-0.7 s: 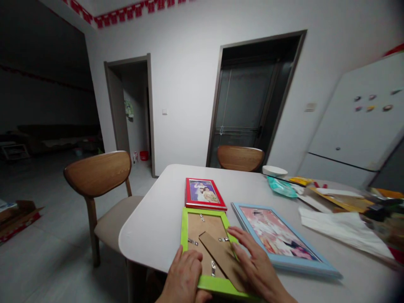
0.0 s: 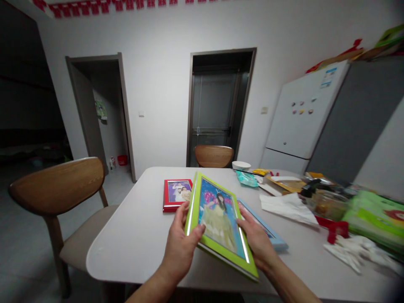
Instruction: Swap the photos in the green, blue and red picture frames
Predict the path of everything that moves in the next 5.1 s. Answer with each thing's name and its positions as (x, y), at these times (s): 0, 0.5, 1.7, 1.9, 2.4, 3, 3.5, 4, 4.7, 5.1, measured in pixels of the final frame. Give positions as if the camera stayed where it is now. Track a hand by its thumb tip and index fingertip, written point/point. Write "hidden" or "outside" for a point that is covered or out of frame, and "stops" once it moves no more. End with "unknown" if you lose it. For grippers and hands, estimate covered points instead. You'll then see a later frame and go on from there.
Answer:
green picture frame: (218, 221) (241, 215) (231, 221) stops
larger red picture frame: (178, 193) (178, 193) (173, 222) (187, 225) (193, 246) (192, 248) stops
purple wedding photo with beige back: (179, 192) (179, 192) (173, 220) (188, 226) hidden hidden hidden hidden hidden hidden
left hand: (204, 230)/(190, 206) (233, 235)/(222, 214) (186, 246)/(185, 227) (174, 236)/(165, 213) (166, 264)/(165, 240) (180, 294)/(176, 260) (180, 295)/(175, 274) (184, 302)/(176, 276) stops
right hand: (234, 217)/(233, 206) (252, 206)/(248, 199) (196, 211)/(195, 205) (204, 223)/(197, 207) (177, 288)/(165, 277) (206, 234)/(202, 238) (201, 234)/(198, 232) (194, 265)/(188, 266) (190, 267)/(186, 267) (174, 238)/(174, 242)

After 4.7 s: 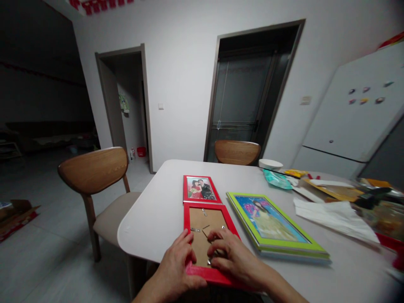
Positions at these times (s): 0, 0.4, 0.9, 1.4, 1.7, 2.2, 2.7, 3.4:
larger red picture frame: (213, 242) (213, 241) (213, 243) (213, 243) (212, 243) (217, 249) (214, 242) (218, 234)
brown backing board with stand: (211, 238) (210, 240) (209, 242) (209, 242) (209, 239) (197, 225) (161, 233) (156, 231)
purple wedding photo with beige back: hidden hidden hidden hidden hidden hidden (211, 241) (216, 228)
left hand: (208, 290)/(198, 264) (208, 290)/(197, 264) (207, 293)/(197, 264) (208, 293)/(198, 264) (208, 292)/(198, 264) (186, 235)/(183, 220) (147, 236)/(147, 226) (209, 265)/(204, 229)
right hand: (213, 258)/(208, 257) (195, 228)/(195, 232) (203, 214)/(203, 215) (207, 221)/(204, 212) (217, 249)/(213, 236) (205, 233)/(201, 223) (231, 238)/(227, 229) (235, 219)/(237, 206)

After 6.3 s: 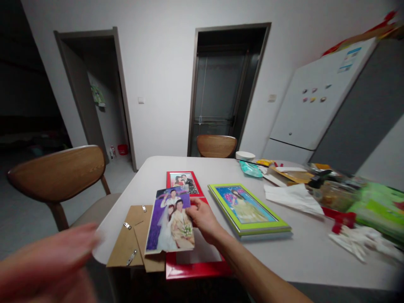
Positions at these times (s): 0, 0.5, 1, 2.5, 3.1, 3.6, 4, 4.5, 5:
larger red picture frame: (197, 240) (197, 240) (197, 240) (197, 240) (197, 240) (197, 240) (197, 240) (189, 240) (188, 239)
brown backing board with stand: (135, 236) (135, 236) (135, 236) (135, 236) (137, 237) (158, 234) (191, 237) (190, 234) (190, 234)
purple wedding photo with beige back: (171, 221) (168, 197) (189, 221) (194, 234) (194, 236) (194, 236) hidden hidden hidden
right hand: (186, 210)/(183, 202) (175, 220)/(169, 202) (199, 208)/(195, 201) (203, 219)/(206, 218) (143, 266)/(147, 247) (182, 252)/(171, 233) (216, 255)/(204, 241) (204, 236)/(199, 227) (203, 226)/(201, 228)

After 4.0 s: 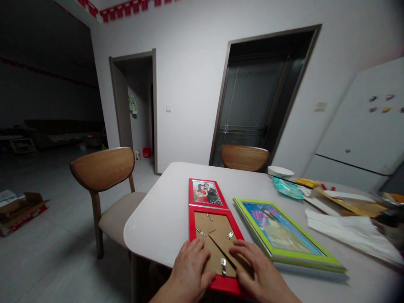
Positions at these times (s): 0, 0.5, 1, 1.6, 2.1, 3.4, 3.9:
larger red picture frame: (218, 249) (217, 243) (217, 243) (216, 240) (216, 241) (213, 242) (214, 245)
left hand: (212, 278)/(212, 257) (215, 295)/(207, 257) (213, 290)/(205, 251) (210, 289)/(204, 265) (209, 289)/(205, 262) (207, 290)/(202, 265) (209, 300)/(208, 266)
right hand: (241, 271)/(228, 253) (228, 247)/(222, 237) (227, 238)/(225, 240) (223, 273)/(211, 267) (225, 289)/(212, 273) (206, 215)/(206, 217) (210, 210)/(209, 215)

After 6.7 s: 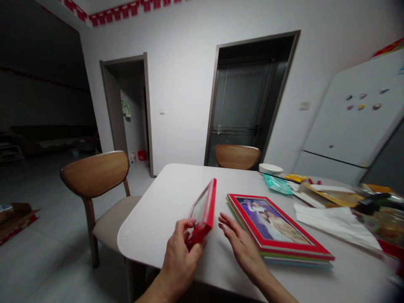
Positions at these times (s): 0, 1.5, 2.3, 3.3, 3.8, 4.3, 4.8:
smaller red picture frame: (202, 215) (202, 233) (204, 236) stops
brown backing board with stand: hidden (197, 227) (195, 233) (197, 232) (197, 224) (185, 221) (179, 229)
photo of couple in red dress and dark suit: (199, 210) hidden hidden hidden hidden (209, 218) (209, 218)
left hand: (199, 243)/(194, 223) (190, 268)/(191, 249) (194, 268)/(191, 246) (195, 269)/(192, 246) (190, 245)/(187, 227) (173, 226)/(170, 223) (165, 228)/(163, 226)
right hand: (223, 225)/(219, 213) (192, 231)/(189, 229) (201, 212)/(200, 212) (211, 233)/(208, 227) (213, 235)/(207, 224) (212, 226)/(206, 219) (210, 235)/(200, 240)

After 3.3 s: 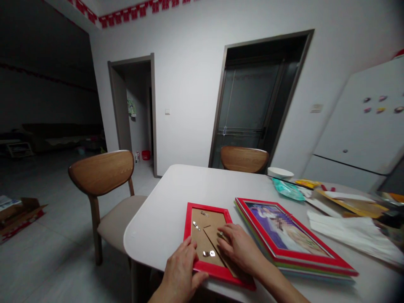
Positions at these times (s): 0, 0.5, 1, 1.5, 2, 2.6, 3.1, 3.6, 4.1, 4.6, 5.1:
smaller red picture frame: (213, 242) (216, 244) (216, 244) (216, 244) (216, 238) (218, 230) (218, 231) (217, 240) (218, 243) stops
brown backing board with stand: (211, 239) (214, 231) (203, 228) (196, 237) (164, 234) (160, 233) stops
photo of couple in red dress and dark suit: hidden hidden (223, 224) (223, 224) (223, 224) (215, 226) (202, 205) (189, 233) (192, 233) (195, 215) (216, 230)
left hand: (203, 275)/(200, 250) (198, 249)/(195, 230) (181, 229)/(178, 226) (172, 231)/(170, 228) (150, 226)/(149, 223) (232, 275)/(220, 235) (204, 232)/(208, 211) (172, 242)/(171, 225) (178, 252)/(181, 230) (185, 240)/(193, 219) (202, 237)/(194, 220)
right hand: (220, 238)/(216, 231) (222, 240)/(215, 228) (223, 231)/(215, 223) (221, 241)/(210, 245) (231, 240)/(229, 228) (234, 221)/(237, 206) (233, 227)/(231, 209) (238, 241)/(233, 226) (222, 235)/(220, 220) (202, 216)/(205, 200) (227, 225)/(222, 215)

